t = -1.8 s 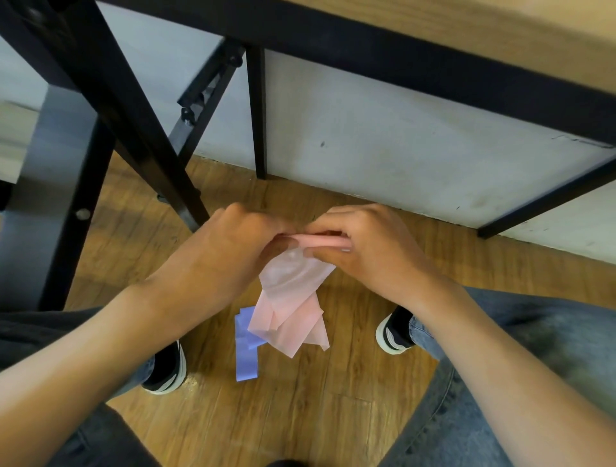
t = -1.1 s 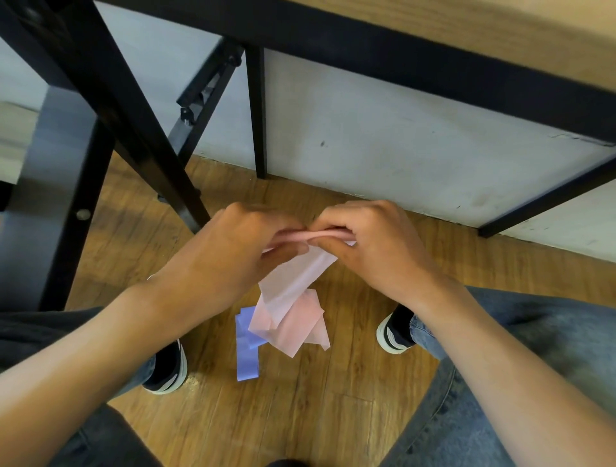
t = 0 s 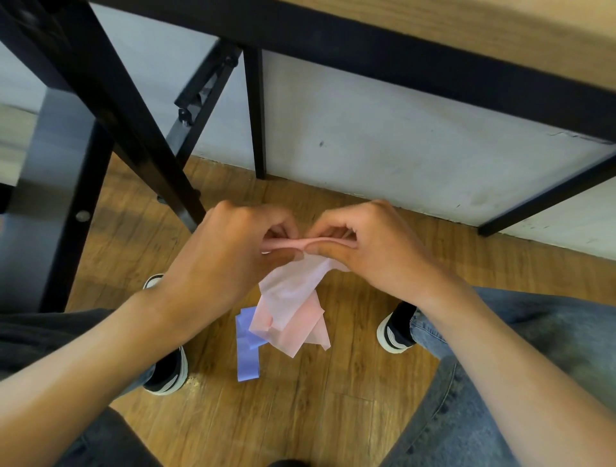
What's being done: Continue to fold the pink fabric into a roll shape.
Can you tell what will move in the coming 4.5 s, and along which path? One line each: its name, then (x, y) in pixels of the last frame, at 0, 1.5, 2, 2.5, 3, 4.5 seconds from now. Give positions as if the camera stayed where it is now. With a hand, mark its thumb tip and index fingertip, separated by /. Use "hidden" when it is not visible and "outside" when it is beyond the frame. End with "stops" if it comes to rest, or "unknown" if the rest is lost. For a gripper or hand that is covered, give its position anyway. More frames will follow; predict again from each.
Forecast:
pink fabric band: (306, 252) (293, 250) (298, 243) (306, 246) (305, 248) (307, 240)
left hand: (305, 260)/(300, 241) (304, 239)/(301, 229) (308, 243)/(298, 219) (307, 241)/(308, 229) (304, 246)/(298, 234) (300, 232)/(302, 218)
right hand: (304, 249)/(303, 241) (302, 254)/(297, 230) (309, 243)/(304, 238) (310, 250)/(311, 234) (309, 263)/(304, 243) (316, 244)/(310, 221)

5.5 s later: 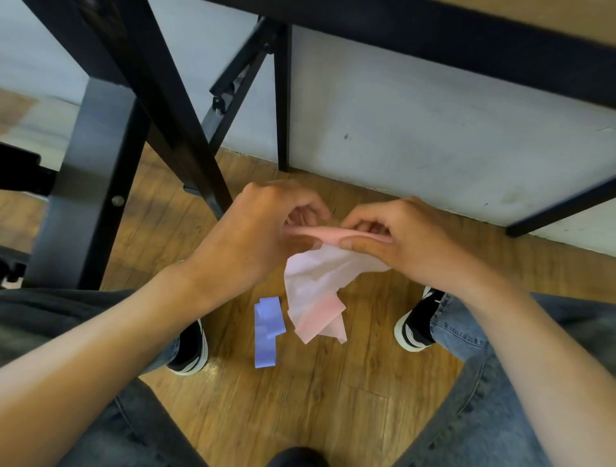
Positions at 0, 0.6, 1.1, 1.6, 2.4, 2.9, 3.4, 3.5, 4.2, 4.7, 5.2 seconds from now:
pink fabric band: (329, 245) (339, 239) (336, 238) (338, 235) (338, 226) (344, 209) (342, 205) (343, 205) (340, 195) (338, 225) (328, 230)
left hand: (324, 245)/(332, 218) (336, 239)/(338, 225) (331, 240)/(328, 223) (340, 241)/(331, 221) (326, 233)/(326, 207) (317, 215)/(321, 186) (318, 205)/(318, 184) (315, 207)/(316, 184) (303, 199)/(303, 171) (319, 238)/(326, 203) (343, 231)/(322, 215)
right hand: (338, 247)/(334, 233) (342, 245)/(342, 231) (338, 253)/(337, 234) (343, 241)/(343, 228) (353, 234)/(352, 216) (365, 223)/(362, 192) (366, 219)/(364, 181) (371, 215)/(368, 188) (372, 194)/(367, 173) (358, 240)/(344, 208) (329, 248)/(346, 249)

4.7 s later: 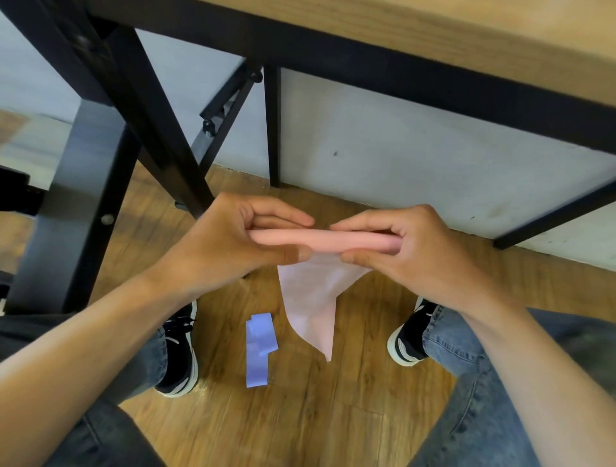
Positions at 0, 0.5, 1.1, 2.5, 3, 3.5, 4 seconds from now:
pink fabric band: (324, 245) (315, 249) (323, 251) (321, 257) (318, 264) stops
left hand: (306, 257)/(313, 223) (329, 250)/(309, 235) (320, 266)/(322, 246) (320, 264)/(318, 260) (327, 282)/(320, 269) (326, 272)/(316, 267) (326, 274)/(326, 259)
right hand: (345, 258)/(330, 228) (316, 267)/(333, 268) (330, 260)/(354, 253) (320, 267)/(328, 248) (323, 270)/(337, 256) (314, 269)/(345, 267) (328, 268)/(347, 261)

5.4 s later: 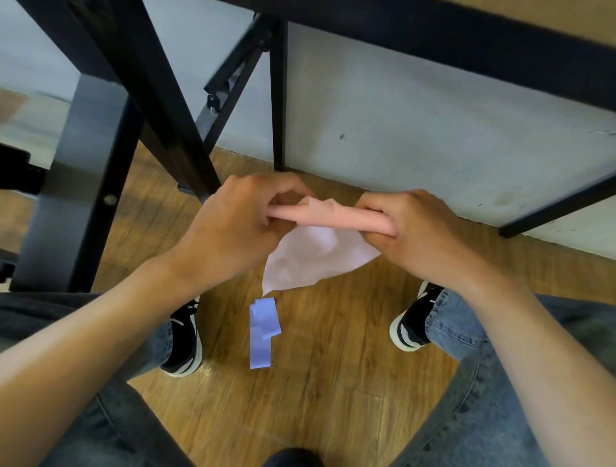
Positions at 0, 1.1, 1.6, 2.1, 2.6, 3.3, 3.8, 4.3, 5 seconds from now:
pink fabric band: (329, 220) (334, 247) (341, 235) (348, 226) (333, 246) (328, 244) (326, 241) (330, 237) (328, 235)
left hand: (293, 219)/(311, 199) (327, 259)/(323, 232) (323, 254)/(326, 225) (322, 246)/(323, 222) (322, 261)/(316, 242) (312, 259)/(314, 236) (329, 255)/(322, 240) (331, 250)/(323, 238) (324, 246)/(325, 224)
right hand: (365, 227)/(354, 227) (335, 253)/(354, 243) (361, 241)/(359, 236) (366, 241)/(367, 224) (334, 251)/(348, 249) (322, 252)/(332, 246) (325, 245)/(338, 248) (324, 239)/(342, 243) (324, 248)/(332, 241)

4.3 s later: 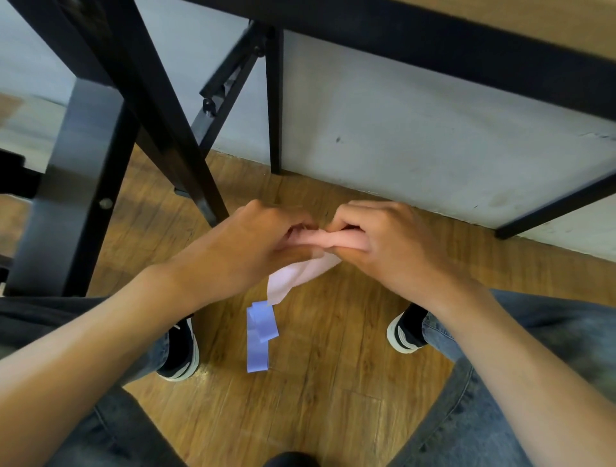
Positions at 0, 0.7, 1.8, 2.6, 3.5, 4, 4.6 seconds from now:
left hand: (327, 252)/(319, 240) (319, 249)/(320, 227) (320, 250)/(317, 239) (324, 258)/(320, 244) (318, 258)/(314, 245) (318, 259)/(319, 236) (328, 268)/(330, 234)
right hand: (319, 242)/(338, 245) (320, 251)/(327, 243) (317, 255)/(323, 239) (320, 255)/(322, 235) (317, 265)/(325, 240) (311, 266)/(320, 242) (320, 251)/(333, 238)

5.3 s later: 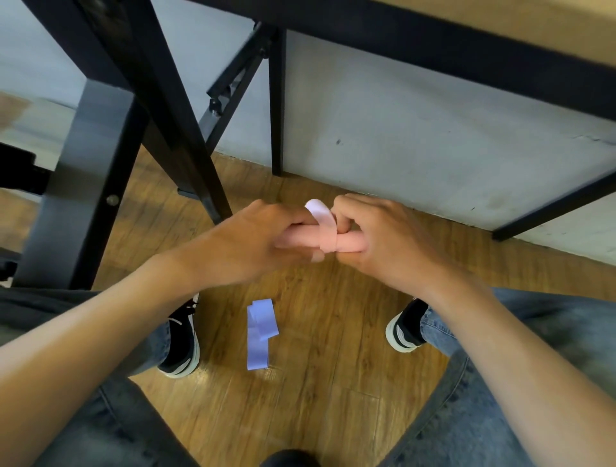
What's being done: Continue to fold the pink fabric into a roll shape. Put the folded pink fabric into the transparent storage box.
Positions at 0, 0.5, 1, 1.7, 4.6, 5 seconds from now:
pink fabric band: (323, 238) (334, 238) (445, 270) hidden outside outside
left hand: (324, 256)/(329, 236) (324, 264)/(334, 235) (418, 288)/(394, 261) unknown
right hand: (341, 247)/(351, 238) (335, 253)/(328, 241) (468, 259)/(463, 293) unknown

